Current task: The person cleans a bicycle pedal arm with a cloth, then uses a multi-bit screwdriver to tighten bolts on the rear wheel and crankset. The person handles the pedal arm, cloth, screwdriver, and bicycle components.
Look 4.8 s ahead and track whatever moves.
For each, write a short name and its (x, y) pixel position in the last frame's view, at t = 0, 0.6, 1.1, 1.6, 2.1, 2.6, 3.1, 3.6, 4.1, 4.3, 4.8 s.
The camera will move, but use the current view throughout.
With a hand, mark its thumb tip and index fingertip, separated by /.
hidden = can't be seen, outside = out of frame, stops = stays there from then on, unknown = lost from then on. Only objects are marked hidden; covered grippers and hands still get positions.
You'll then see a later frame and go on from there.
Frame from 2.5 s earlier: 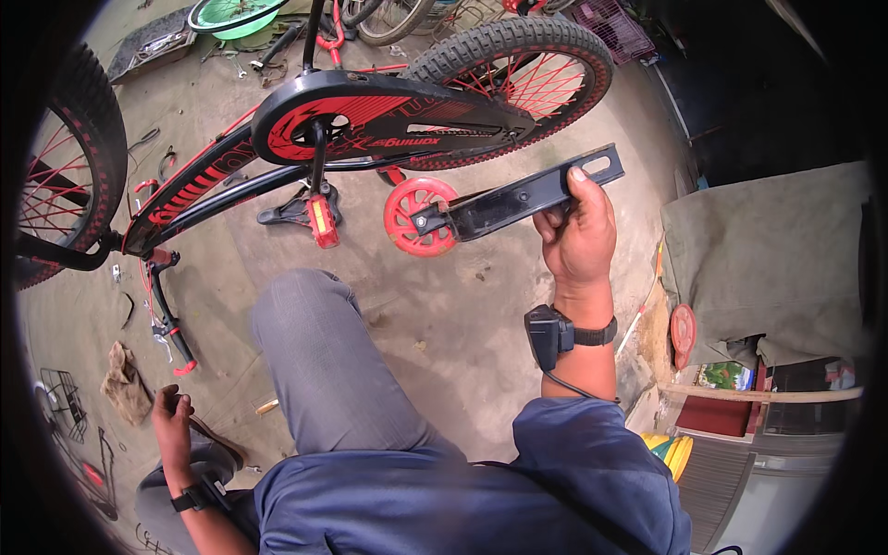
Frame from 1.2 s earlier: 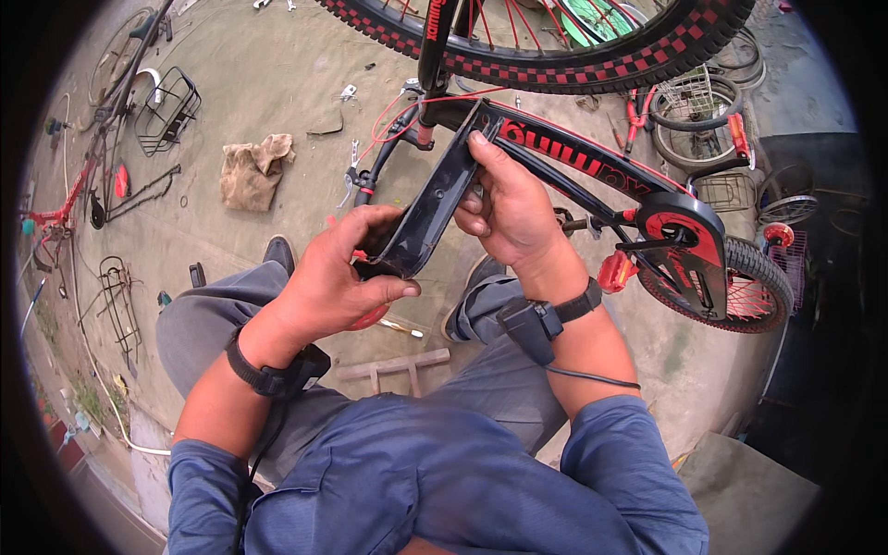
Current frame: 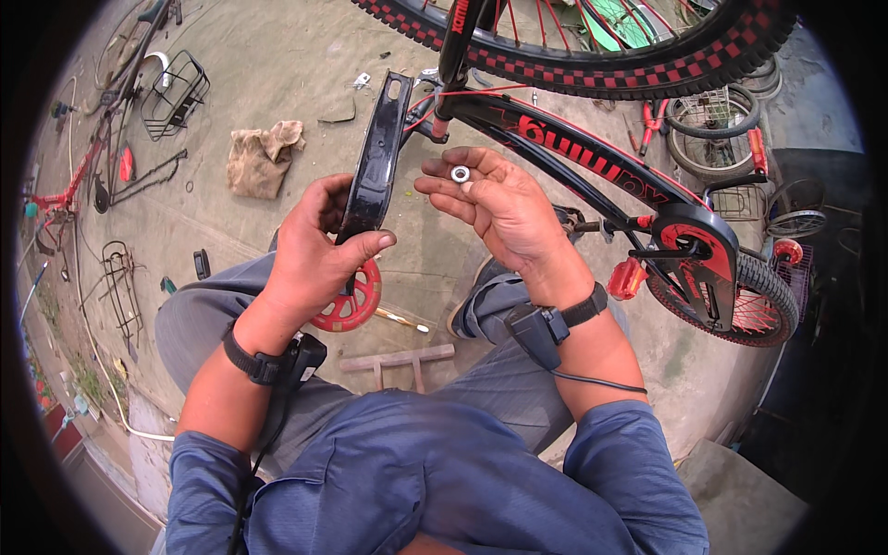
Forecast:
black bracket with red training wheel: (361, 229) (330, 210) (326, 213) (304, 217) (349, 234) (385, 220) (412, 191) (398, 183) (385, 184) (386, 180) (382, 212)
dirty beige cloth: (262, 158) (262, 158) (262, 158) (262, 158) (262, 158) (262, 158) (262, 158) (266, 158) (261, 163) (252, 182) (356, 152)
small silver nut: (461, 175) (548, 163) (676, 331) (579, 209) (466, 221) hidden hidden hidden hidden hidden hidden
left hand: (390, 238)/(358, 182) (350, 223)/(333, 185) (344, 208)/(332, 187) (324, 200)/(305, 184) (364, 217)/(348, 207) (402, 209)/(380, 194) (259, 204)/(256, 180) (253, 202)/(266, 179) (254, 197)/(268, 173) (255, 211)/(261, 202) (341, 171)/(352, 149)
right hand: (461, 179)/(443, 155) (556, 175)/(541, 144) (681, 335)/(680, 323) (596, 207)/(572, 189) (431, 230)/(432, 222) (383, 237)/(390, 244) (408, 206)/(410, 221) (382, 212)/(387, 207) (371, 190)/(379, 189) (374, 183)/(380, 185) (379, 192)/(372, 182)

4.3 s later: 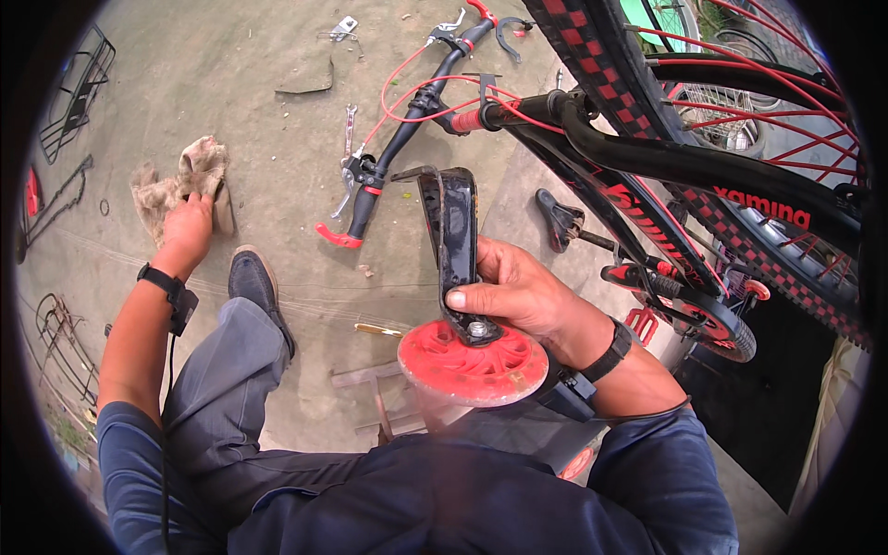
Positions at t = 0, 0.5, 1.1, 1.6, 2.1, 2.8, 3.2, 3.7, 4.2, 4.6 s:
black bracket with red training wheel: (461, 284) (462, 336) (512, 379) (475, 434) (504, 418) (475, 372) (474, 378) (433, 425) (493, 375) (415, 406)
dirty beige cloth: (185, 187) (459, 301) (435, 282) (540, 382) (521, 421) (518, 410) (533, 424) (391, 332) (508, 452) (456, 374)
left hand: (196, 224)/(201, 208) (403, 292)/(418, 253) (398, 200)/(390, 169) (541, 336)/(491, 274) (499, 386)/(481, 301) (498, 368)/(493, 304) (524, 390)/(506, 309) (242, 292)/(285, 175) (470, 411)/(465, 337) (393, 325)/(391, 256)
right hand: (450, 298)/(445, 282) (460, 314)/(432, 278) (522, 383)/(504, 375) (471, 416)/(473, 378) (508, 408)/(485, 391) (484, 402)/(488, 377) (479, 405)/(477, 372) (467, 421)/(468, 407) (487, 411)/(487, 380) (468, 401)/(459, 381)

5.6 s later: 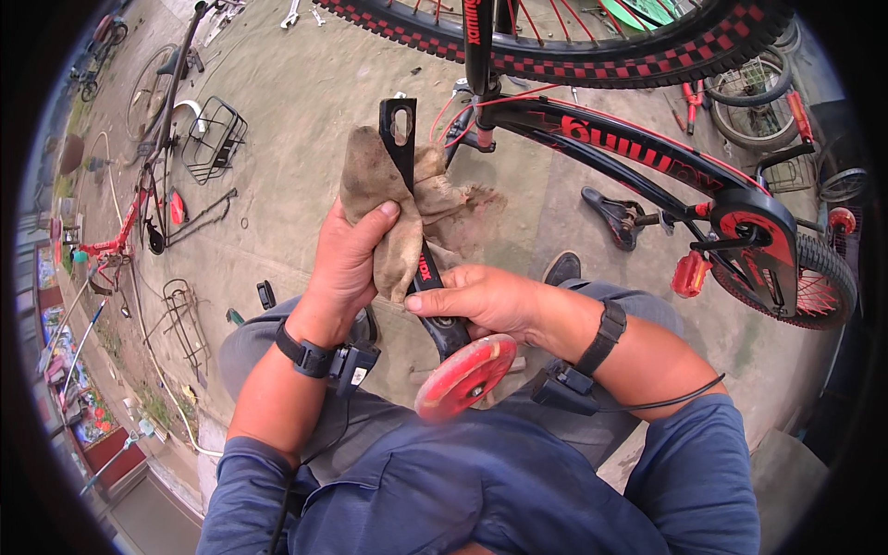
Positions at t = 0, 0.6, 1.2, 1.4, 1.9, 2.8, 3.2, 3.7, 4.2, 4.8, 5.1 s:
black bracket with red training wheel: (431, 284) (440, 273) (455, 249) (463, 233) (447, 265) (482, 232) (471, 225) (477, 195) (462, 208) (452, 216) (446, 220)
dirty beige cloth: (395, 205) (361, 167) (396, 222) (352, 189) (380, 148) (439, 241) (443, 187) (451, 237) (419, 236) (396, 237) (410, 263)
left hand: (391, 203)/(391, 176) (328, 146)/(330, 124) (381, 190)/(381, 169) (312, 166)/(324, 150) (396, 158)/(328, 113) (437, 247)/(447, 199) (438, 219)/(439, 161) (437, 257)/(456, 214) (432, 227)/(427, 182) (385, 207)/(382, 171) (395, 217)/(409, 184)
right hand: (406, 296)/(420, 319) (418, 281)/(426, 281) (441, 255)/(426, 245) (452, 238)/(438, 233) (427, 277)/(435, 271) (463, 230)/(448, 207) (456, 238)/(451, 211) (466, 230)/(475, 185) (449, 248)/(431, 198) (453, 261)/(435, 195) (442, 265)/(429, 197)

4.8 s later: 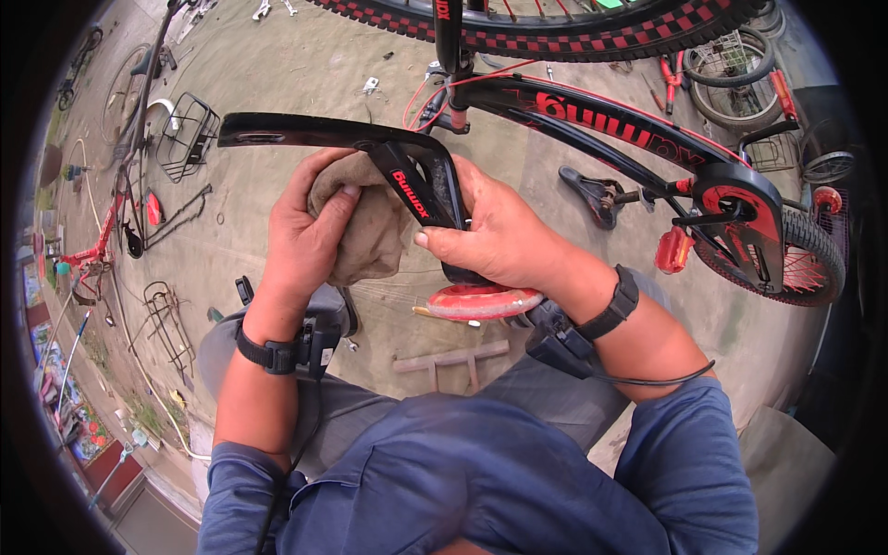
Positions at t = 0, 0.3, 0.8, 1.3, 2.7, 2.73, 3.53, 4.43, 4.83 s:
black bracket with red training wheel: (423, 194) (418, 199) (436, 181) (420, 194) (442, 172) (442, 170) (467, 170) (441, 179) (440, 211)
dirty beige cloth: (368, 219) (383, 246) (394, 247) (401, 260) (425, 258) (426, 262) (425, 234) (403, 269) (381, 272)
left hand: (355, 189)/(351, 152) (366, 199)/(379, 165) (403, 219)/(393, 191) (399, 199)/(398, 175) (436, 211)/(440, 195) (436, 210)/(441, 194) (423, 223)/(415, 209) (412, 197)/(408, 196) (396, 237)/(383, 228)
right hand: (426, 241)/(405, 173) (415, 246)/(401, 176) (426, 211)/(433, 138) (425, 201)/(456, 175) (441, 175)/(479, 182) (440, 172)/(477, 182) (474, 136)/(490, 170) (446, 182)/(475, 208) (452, 200)/(475, 220)

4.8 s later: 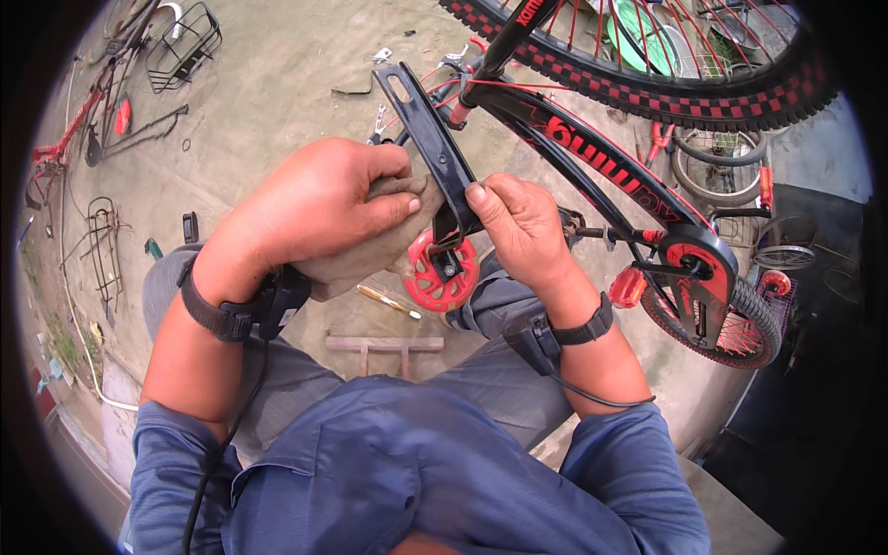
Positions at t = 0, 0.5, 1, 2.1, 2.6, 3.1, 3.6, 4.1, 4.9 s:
black bracket with red training wheel: (451, 194) (492, 189) (490, 177) (506, 217) (505, 218) (480, 215) (459, 198) (435, 190) (468, 189)
dirty beige cloth: (375, 239) (384, 233) (444, 219) (373, 269) (377, 281) (374, 233) (371, 253) (387, 306) (372, 292)
left hand: (403, 207)/(389, 195) (390, 228)/(375, 212) (441, 239)/(429, 213) (394, 183)/(415, 195) (413, 242)/(427, 201) (398, 234)/(396, 174) (393, 232)/(391, 183) (395, 249)/(417, 213) (390, 220)/(403, 207)
right hand: (469, 187)/(480, 212) (518, 188)/(516, 203) (500, 198)/(502, 210) (565, 213)/(526, 204) (565, 207)/(527, 199) (515, 239)/(503, 234) (495, 207)/(473, 196) (440, 195)/(428, 170) (470, 161)/(452, 174)

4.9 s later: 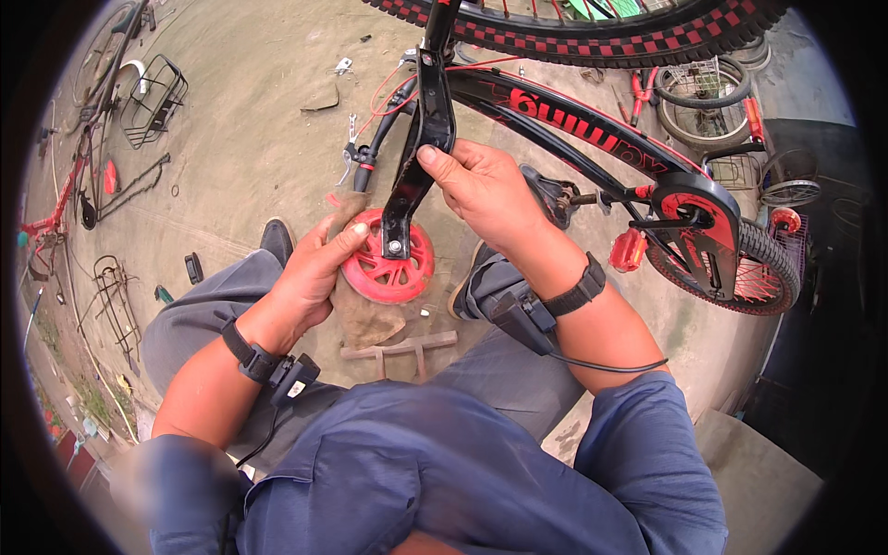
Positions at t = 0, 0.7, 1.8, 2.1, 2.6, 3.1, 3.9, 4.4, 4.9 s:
black bracket with red training wheel: (413, 180) (678, 308) (550, 373) (550, 377) (574, 368) (613, 376) stops
dirty beige cloth: (358, 298) (358, 279) (363, 300) (371, 303) (382, 304) (380, 300) (384, 299) (401, 301) (449, 253)
left hand: (361, 225)/(376, 210) (352, 226)/(388, 227) (359, 240)/(368, 245) (363, 248)/(370, 250) (368, 249)/(377, 252) (368, 247)/(377, 248) (370, 248)/(379, 245) (380, 247)/(393, 243) (418, 259)/(444, 218)
right hand: (421, 152)/(409, 169) (678, 327)/(655, 312) (562, 377)/(555, 380) (559, 382)/(551, 385) (585, 363)/(582, 362) (662, 312)/(657, 298) (754, 178)/(748, 151) (625, 263)/(609, 223) (442, 308)/(462, 209)

